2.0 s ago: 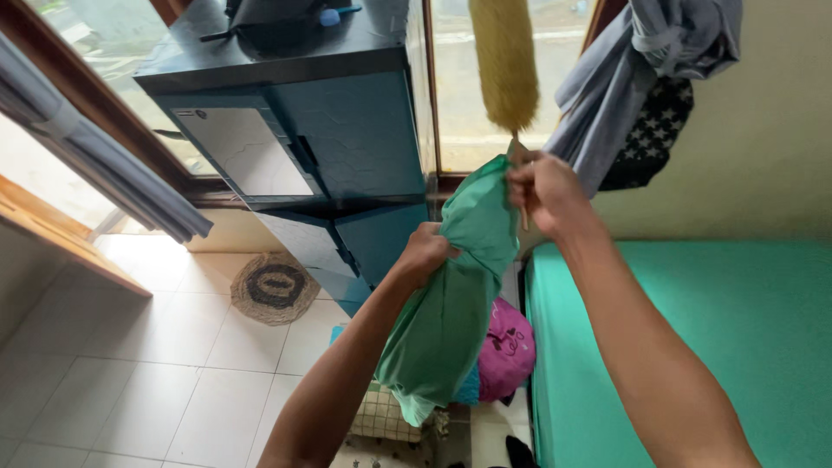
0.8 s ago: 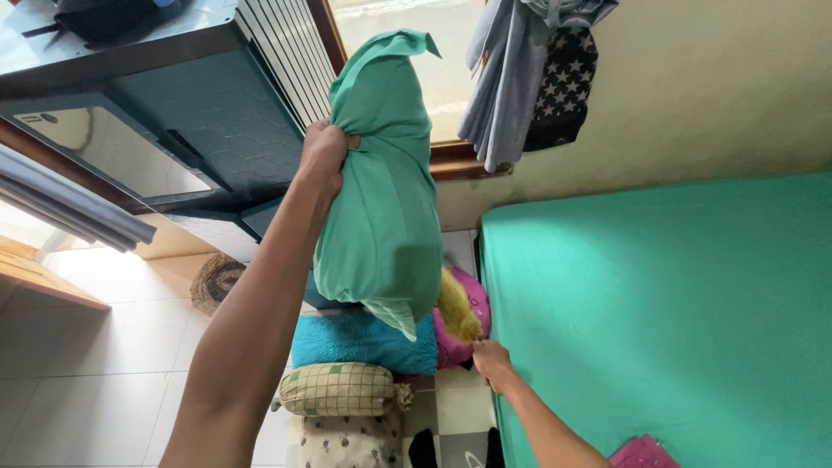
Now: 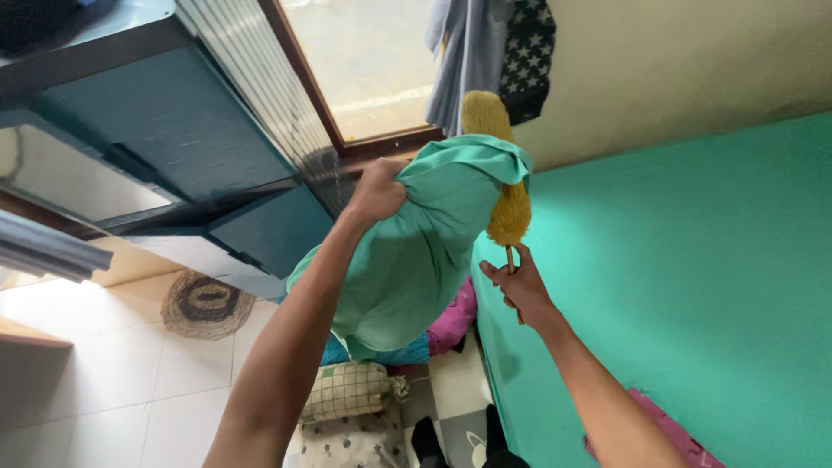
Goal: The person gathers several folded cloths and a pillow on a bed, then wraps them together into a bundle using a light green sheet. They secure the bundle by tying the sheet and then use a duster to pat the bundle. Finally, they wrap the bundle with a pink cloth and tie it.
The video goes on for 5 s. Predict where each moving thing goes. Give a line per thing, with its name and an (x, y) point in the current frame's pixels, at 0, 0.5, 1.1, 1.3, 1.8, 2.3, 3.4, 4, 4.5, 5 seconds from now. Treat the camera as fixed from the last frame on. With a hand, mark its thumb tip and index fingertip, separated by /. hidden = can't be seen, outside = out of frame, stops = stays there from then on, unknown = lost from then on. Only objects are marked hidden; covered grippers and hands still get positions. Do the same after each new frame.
green pillow: (410, 254) (541, 278) (575, 299) stops
yellow fluffy duster: (504, 189) (655, 175) (672, 165) (629, 199) (581, 182) (323, 5) hidden hidden hidden hidden
left hand: (398, 190)/(419, 173) (543, 244)/(566, 224) (573, 251)/(561, 209) (549, 255)/(544, 225) (502, 221)/(503, 209) (278, 155)/(287, 150) (227, 203)/(243, 195) (485, 226)/(490, 221) (597, 292)/(601, 287) (456, 291)/(458, 288)
right hand: (485, 268)/(507, 252) (612, 283)/(616, 289) (645, 223)/(642, 230) (634, 248)/(624, 256) (599, 247)/(597, 244) (349, 81)/(346, 60) unknown

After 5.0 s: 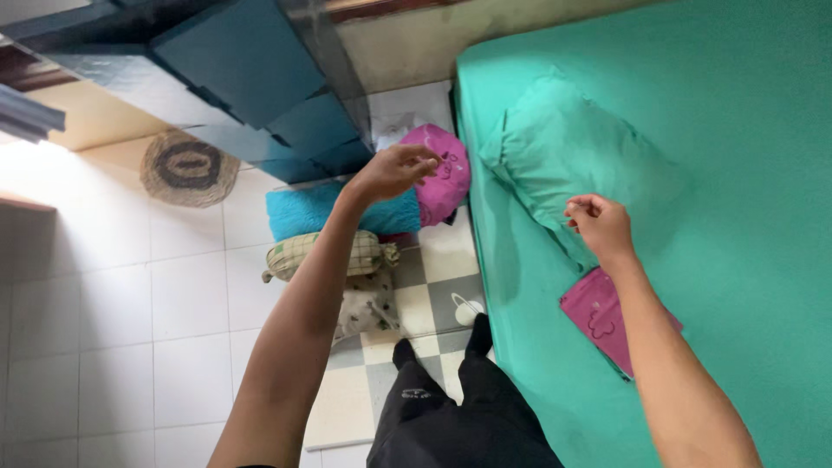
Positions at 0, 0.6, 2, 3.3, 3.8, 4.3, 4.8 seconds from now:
beige and green checked bolster: (318, 256) (318, 256) (349, 236) (505, 238) (499, 316) (374, 376) (392, 424)
pink cloth bolster cover: (608, 319) (608, 319) (608, 319) (651, 266) (454, 241) (231, 420) outside
left hand: (435, 164)/(438, 163) (306, 222)/(313, 221) (381, 254)/(373, 211) (514, 245)/(514, 225) (493, 268)/(509, 204) (372, 295)/(348, 221) (338, 314)/(309, 267)
right hand: (571, 206)/(568, 205) (390, 209)/(393, 207) (377, 235)/(369, 235) (600, 269)/(598, 265) (508, 214)/(503, 212) (386, 253)/(378, 254) (364, 277)/(361, 261)

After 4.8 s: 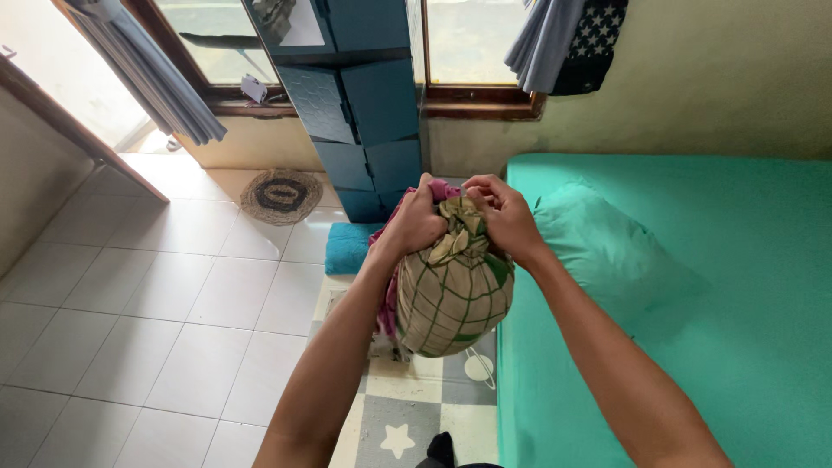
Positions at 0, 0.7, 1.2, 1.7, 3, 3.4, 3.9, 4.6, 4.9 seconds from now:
beige and green checked bolster: (452, 292) (443, 261) (446, 270) (450, 243) (481, 291) (464, 318) (475, 318) (487, 282) (494, 280)
pink cloth bolster cover: (394, 247) (408, 180) (455, 176) (419, 148) (398, 227) (459, 186) (461, 179) (456, 155) (482, 154)
left hand: (444, 217)/(435, 191) (453, 206)/(449, 177) (450, 211)/(459, 185) (437, 189)/(428, 172) (414, 178)/(407, 183) (457, 185)/(459, 192) (465, 216)/(458, 205) (405, 182)/(405, 189) (432, 194)/(433, 204)
right hand: (470, 191)/(466, 191) (476, 178)/(469, 185) (473, 185)/(466, 180) (478, 249)/(495, 185) (489, 259)/(483, 219) (465, 264)/(451, 223) (490, 224)/(483, 218) (497, 200)/(499, 178) (510, 198)/(515, 174)

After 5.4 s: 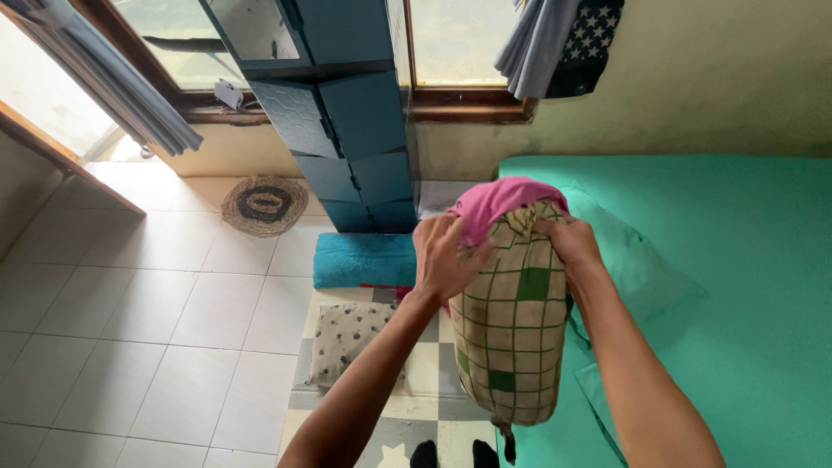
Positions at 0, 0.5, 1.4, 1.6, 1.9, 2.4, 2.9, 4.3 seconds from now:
beige and green checked bolster: (511, 316) (504, 281) (512, 295) (510, 285) (506, 284) (514, 260) (509, 258) (517, 253)
pink cloth bolster cover: (501, 200) (514, 119) (527, 132) (514, 137) (515, 155) (531, 127) (533, 139) (539, 123)
left hand: (486, 248)/(466, 222) (469, 195)/(448, 175) (492, 197)/(480, 183) (500, 193)/(488, 172) (487, 195)/(478, 192) (481, 157)/(489, 167) (494, 155)/(498, 162) (484, 160)/(488, 143)
right hand: (533, 222)/(532, 216) (573, 159)/(559, 171) (564, 130)/(557, 134) (548, 147)/(554, 148) (547, 174)/(560, 172) (562, 159)/(577, 150) (561, 171)/(561, 171) (568, 173)/(567, 156)

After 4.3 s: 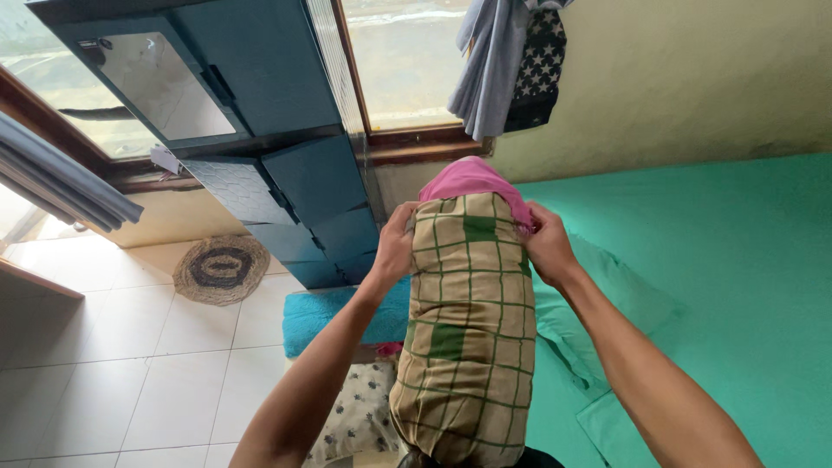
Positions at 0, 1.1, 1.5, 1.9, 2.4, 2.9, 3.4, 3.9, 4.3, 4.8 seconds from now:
beige and green checked bolster: (468, 322) (469, 334) (458, 331) (463, 325) (471, 330) (479, 331) (467, 336) (470, 329) (532, 303) (527, 330)
pink cloth bolster cover: (473, 182) (463, 191) (444, 185) (439, 180) (469, 191) (465, 202) (465, 209) (482, 209) (481, 152) (488, 205)
left hand: (421, 225)/(424, 206) (412, 230)/(444, 231) (411, 245)/(442, 244) (411, 244)/(445, 248) (415, 241)/(432, 231) (436, 252)/(445, 266) (448, 269)/(445, 259) (430, 263)/(439, 261) (444, 224)/(458, 229) (455, 251)/(442, 246)
right hand: (510, 231)/(506, 213) (517, 243)/(502, 214) (509, 240)/(502, 193) (493, 207)/(492, 182) (513, 201)/(525, 178) (519, 224)/(518, 212) (499, 223)/(504, 230) (524, 248)/(513, 233) (533, 173)/(534, 176) (541, 216)/(532, 214)

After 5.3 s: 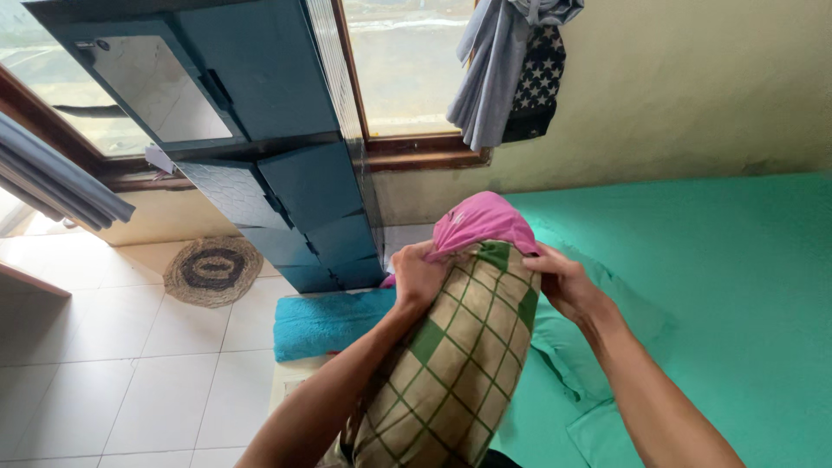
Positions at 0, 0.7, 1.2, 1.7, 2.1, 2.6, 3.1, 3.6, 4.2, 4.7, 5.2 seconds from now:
beige and green checked bolster: (455, 354) (460, 367) (451, 373) (458, 334) (473, 329) (471, 339) (465, 347) (462, 355) (465, 362) (464, 360) (463, 353)
pink cloth bolster cover: (481, 222) (440, 242) (461, 243) (460, 202) (453, 197) (455, 210) (463, 220) (470, 240) (476, 241) (467, 243) (465, 235)
left hand: (458, 248)/(450, 248) (405, 280)/(399, 287) (438, 283)/(432, 285) (416, 277)/(423, 258) (415, 294)/(435, 289) (414, 289)/(427, 287) (418, 265)/(414, 255) (423, 274)/(425, 271) (433, 263)/(427, 261) (432, 271)/(435, 262) (462, 263)/(441, 254)
right hand: (529, 257)/(511, 240) (474, 263)/(474, 267) (471, 268)/(482, 263) (530, 240)/(520, 227) (518, 192)/(515, 184) (526, 220)/(516, 215) (511, 245)/(500, 241) (499, 262)/(509, 268) (506, 258)/(508, 254) (512, 264)/(507, 251) (511, 253)/(510, 236)

